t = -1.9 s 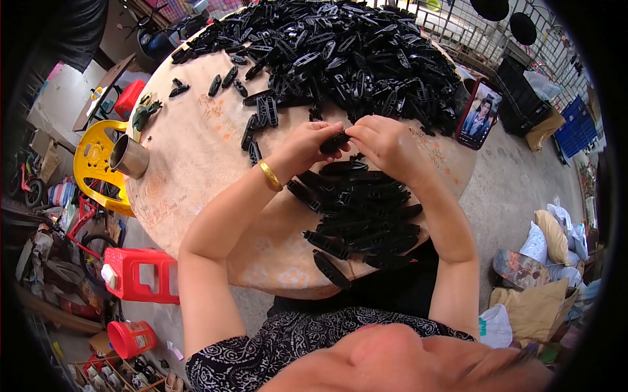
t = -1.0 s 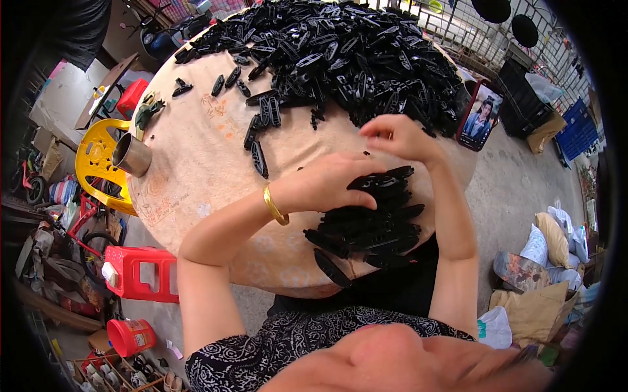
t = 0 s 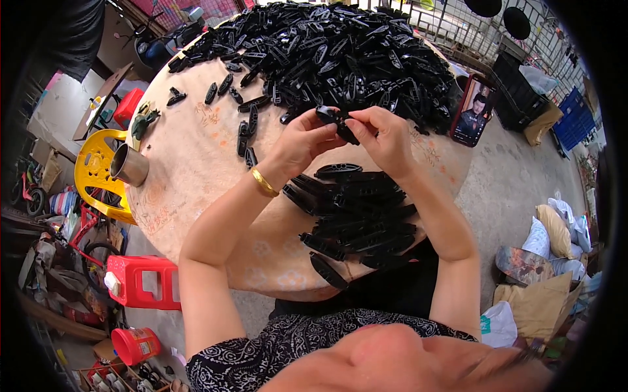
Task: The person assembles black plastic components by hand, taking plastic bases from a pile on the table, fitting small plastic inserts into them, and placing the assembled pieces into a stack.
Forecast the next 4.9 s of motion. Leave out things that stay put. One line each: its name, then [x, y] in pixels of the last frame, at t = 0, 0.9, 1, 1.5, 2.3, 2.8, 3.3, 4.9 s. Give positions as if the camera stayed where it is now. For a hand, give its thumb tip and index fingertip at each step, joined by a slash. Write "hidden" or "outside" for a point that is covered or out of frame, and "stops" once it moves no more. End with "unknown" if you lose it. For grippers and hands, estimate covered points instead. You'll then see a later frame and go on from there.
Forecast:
black oval plastic base: [338, 125] [327, 145] [335, 133] [367, 181] hidden hidden hidden hidden
black oval plastic base: [251, 159] [251, 159] [251, 159] [251, 159] [327, 123] [331, 128] [334, 125] hidden
small black plastic insert: hidden hidden hidden hidden [358, 107] [345, 119] [341, 122] hidden
left hand: [331, 124]/[338, 111] [336, 134]/[342, 135] [335, 141]/[340, 134] [364, 190]/[369, 163] [327, 126]/[323, 112] [331, 129]/[336, 118] [331, 130]/[335, 119] [298, 135]/[288, 118]
right hand: [349, 123]/[353, 118] [348, 138]/[343, 130] [345, 140]/[340, 127] [372, 122]/[376, 118] [366, 112]/[362, 105] [352, 119]/[351, 114] [348, 126]/[351, 119] [377, 138]/[382, 135]

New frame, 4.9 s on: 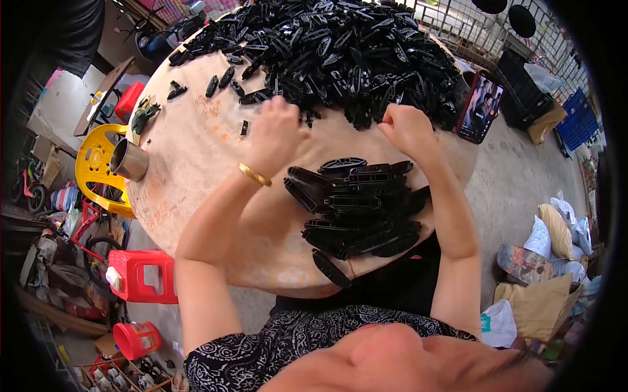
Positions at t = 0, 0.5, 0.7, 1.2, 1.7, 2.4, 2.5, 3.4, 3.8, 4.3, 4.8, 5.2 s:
black oval plastic base: hidden [343, 121] [335, 122] [330, 122] [349, 135] [354, 186] stops
black oval plastic base: hidden hidden hidden hidden hidden hidden hidden [344, 115] [339, 119] [336, 123] [331, 144] [342, 136]
small black plastic insert: hidden hidden hidden hidden hidden [369, 113] [367, 111] [354, 117] [350, 116] [353, 119] hidden hidden
left hand: [302, 128]/[292, 112] [332, 116]/[334, 113] [332, 124]/[336, 112] [336, 126]/[337, 113] [350, 154]/[351, 121] [271, 108]/[278, 99] [279, 104]/[287, 95] [331, 114]/[337, 110] [336, 125]/[339, 109] [328, 112]/[341, 108] [338, 126]/[346, 133] [338, 146]/[346, 128]
right hand: [383, 133]/[388, 130] [358, 120]/[362, 114] [355, 123]/[357, 116] [354, 129]/[354, 124] [371, 116]/[372, 118] [372, 118]/[377, 112] [369, 114]/[373, 110] [361, 119]/[363, 115] [361, 120]/[361, 114] [360, 122]/[360, 117] [352, 138]/[348, 133] [352, 141]/[353, 125]

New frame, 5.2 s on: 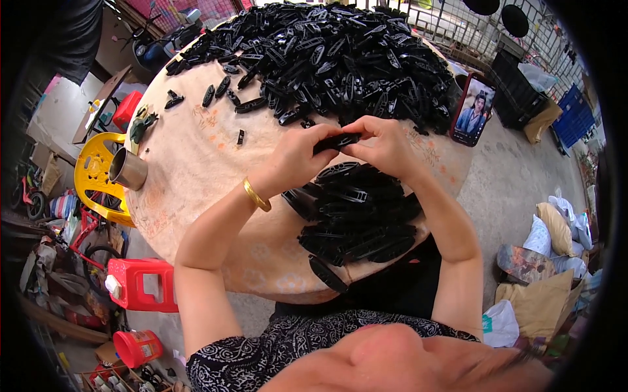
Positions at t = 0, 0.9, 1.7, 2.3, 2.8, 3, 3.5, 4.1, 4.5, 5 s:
black oval plastic base: [336, 143] [338, 172] [338, 172] [338, 172] [338, 172] hidden hidden hidden hidden hidden
black oval plastic base: [294, 115] [296, 106] [330, 125] [325, 143] [337, 140] [344, 147] [361, 171] hidden hidden hidden
black oval plastic base: hidden hidden hidden hidden hidden [307, 98] [308, 95] [329, 125] [325, 126] [332, 136]
left hand: [331, 154]/[339, 135] [301, 114]/[295, 103] [324, 123]/[331, 112] [324, 122]/[332, 133] [334, 151]/[338, 133] [341, 164]/[347, 144] [324, 102]/[298, 81] [342, 137]/[337, 126] [332, 128]/[333, 123] [339, 149]/[339, 130]
right hand: [345, 148]/[345, 132] [398, 131]/[398, 122] [346, 124]/[347, 120] [351, 136]/[345, 131] [347, 144]/[346, 128] [364, 119]/[359, 109] [401, 99]/[402, 99] [346, 128]/[347, 123] [349, 134]/[349, 129] [357, 117]/[354, 112]

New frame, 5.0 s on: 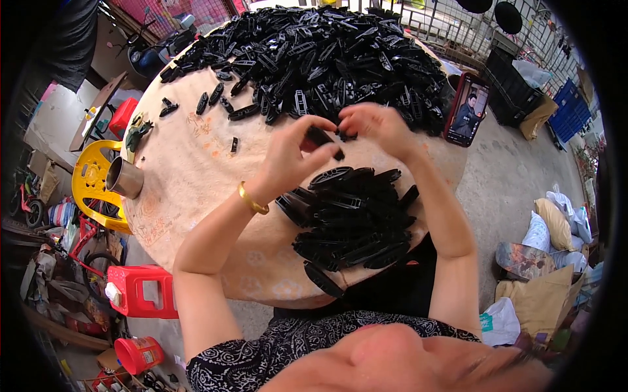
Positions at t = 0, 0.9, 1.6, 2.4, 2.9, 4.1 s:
black oval plastic base: hidden [325, 94] [342, 143] [330, 132] [356, 194] hidden
left hand: [333, 154]/[332, 135] [329, 104]/[316, 95] [352, 151]/[349, 141] [332, 139]/[329, 122] [362, 206]/[372, 187] [338, 132]/[337, 122]
right hand: [350, 122]/[347, 116] [382, 123]/[378, 114] [344, 121]/[343, 113] [341, 139]/[341, 126] [376, 120]/[381, 116] [355, 123]/[352, 119]

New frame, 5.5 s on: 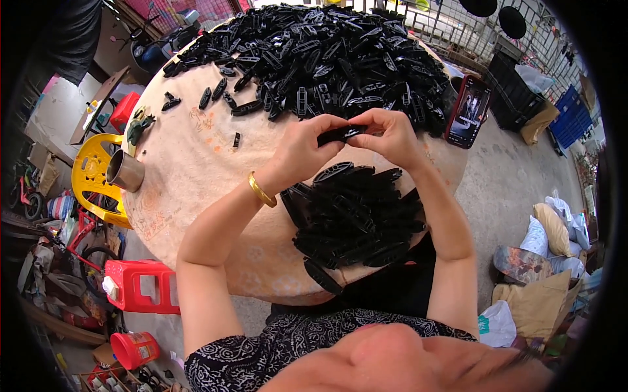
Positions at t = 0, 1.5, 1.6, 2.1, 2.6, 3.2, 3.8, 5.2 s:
black oval plastic base: [341, 134] [342, 194] [342, 194] [342, 194] [342, 194] hidden hidden hidden
black oval plastic base: hidden [336, 138] [337, 139] [345, 125] [341, 125] [334, 123] hidden hidden
stack of assembled black plastic pieces: [352, 220] [352, 220] [352, 220] [352, 220] [352, 220] [352, 220] [370, 235] hidden
left hand: [341, 145]/[346, 126] [325, 120]/[345, 136] [323, 118]/[344, 136] [335, 127]/[348, 118] [345, 137]/[342, 119] [341, 131]/[337, 115] [335, 273]/[332, 199] [258, 78]/[248, 76]
right hand: [353, 136]/[349, 125] [352, 130]/[351, 122] [351, 132]/[350, 124] [361, 116]/[363, 107] [354, 123]/[356, 115] [345, 136]/[339, 119] [352, 198]/[338, 193] [388, 60]/[408, 48]

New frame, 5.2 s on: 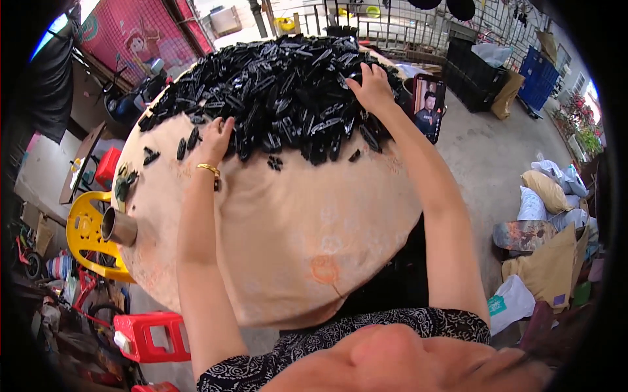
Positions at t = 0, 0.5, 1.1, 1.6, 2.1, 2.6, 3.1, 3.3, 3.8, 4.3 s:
black oval plastic base: hidden hidden hidden hidden hidden hidden [334, 166] [340, 181] [336, 186] [334, 191]
bunch of loose black plastic parts: [309, 116] [316, 125] [307, 174] [305, 174] [292, 174] stops
left hand: [230, 119]/[221, 118] [270, 104]/[253, 109] [264, 134]/[259, 128] [348, 219]/[349, 195] [330, 203]/[338, 185] [319, 193]/[323, 188] [332, 180]/[328, 171] [340, 189]/[330, 170] [336, 190]/[331, 173] [341, 196]/[331, 180]
right hand: [346, 79]/[363, 63] [330, 82]/[347, 86] [269, 121]/[290, 113] [359, 143]/[366, 131] [371, 145]/[367, 137] [359, 166]/[361, 156] [365, 164]/[361, 158] [357, 179]/[355, 171] [351, 188]/[353, 180] [352, 204]/[345, 189]

